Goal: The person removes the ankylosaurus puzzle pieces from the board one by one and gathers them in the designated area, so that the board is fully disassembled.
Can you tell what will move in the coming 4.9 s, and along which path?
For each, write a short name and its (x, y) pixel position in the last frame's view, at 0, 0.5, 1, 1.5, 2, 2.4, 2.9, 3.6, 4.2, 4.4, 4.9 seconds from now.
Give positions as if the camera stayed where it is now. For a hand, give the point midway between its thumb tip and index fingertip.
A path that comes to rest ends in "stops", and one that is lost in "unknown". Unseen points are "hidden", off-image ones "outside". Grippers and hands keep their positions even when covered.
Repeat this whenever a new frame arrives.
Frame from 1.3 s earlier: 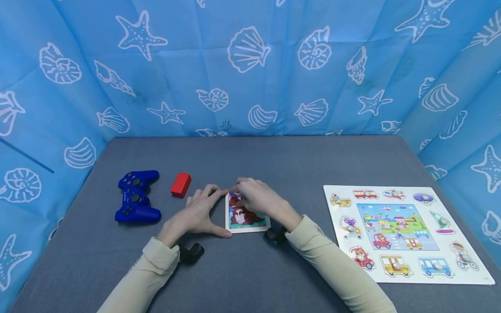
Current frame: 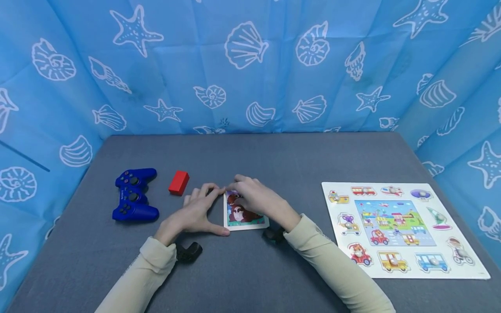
purple and red-brown corner puzzle piece: (232, 197) (233, 192) (253, 188) (273, 192) stops
right hand: (234, 197) (236, 193) (257, 188) (276, 192) (276, 194) (269, 192) (249, 195) (243, 201) stops

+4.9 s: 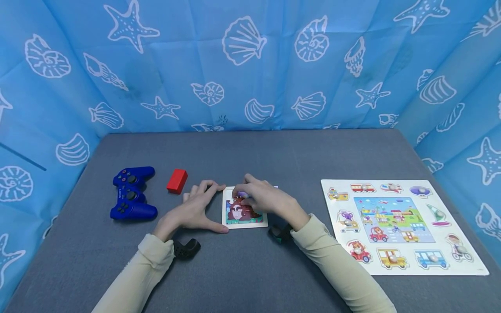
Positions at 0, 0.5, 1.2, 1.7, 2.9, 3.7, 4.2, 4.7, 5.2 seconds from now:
purple edge puzzle piece with dinosaur spikes: (242, 195) (241, 195) (258, 185) (270, 184) (288, 190) (287, 191) (286, 189) (286, 189) hidden
right hand: (242, 201) (241, 201) (258, 190) (271, 185) (289, 192) (288, 192) (283, 189) (274, 188) (261, 191)

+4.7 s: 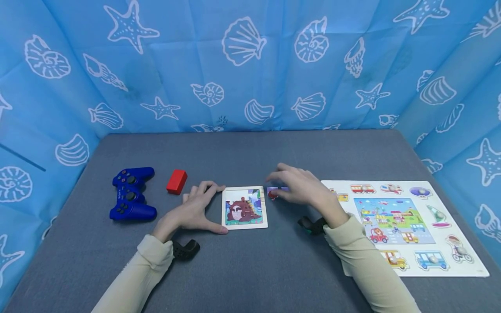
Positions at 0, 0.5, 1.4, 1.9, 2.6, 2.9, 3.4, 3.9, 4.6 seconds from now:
blue and green corner puzzle piece: (254, 195) (254, 195) (254, 195) (254, 195) (254, 194) (253, 194) (255, 193) (269, 189) (297, 186)
right hand: (274, 189) (261, 192) (254, 202) (253, 200) (253, 198) (254, 196) (258, 194) (271, 188) (299, 187)

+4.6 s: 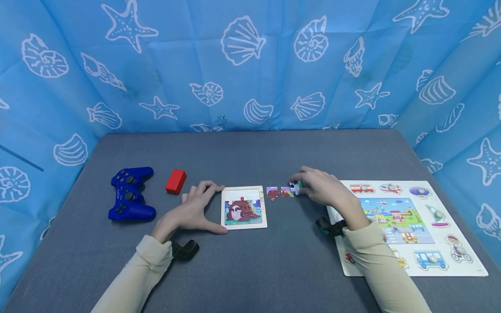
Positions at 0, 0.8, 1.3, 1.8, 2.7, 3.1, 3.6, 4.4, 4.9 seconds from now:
right hand: (298, 187) (306, 191) (307, 192) (294, 184) (234, 200) (233, 208) stops

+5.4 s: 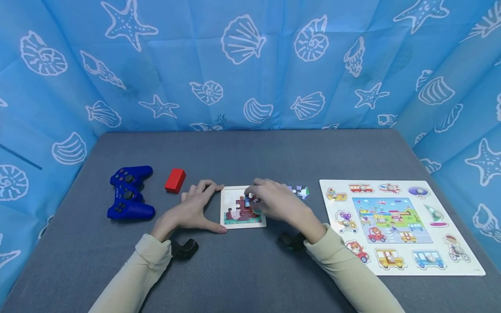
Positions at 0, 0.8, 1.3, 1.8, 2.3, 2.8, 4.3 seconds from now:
puzzle piece with dinosaur face: (251, 201) (271, 204) (273, 205) (272, 204) hidden hidden hidden
right hand: (253, 202) (273, 204) (274, 205) (271, 204) (248, 204) (242, 209) (243, 211)

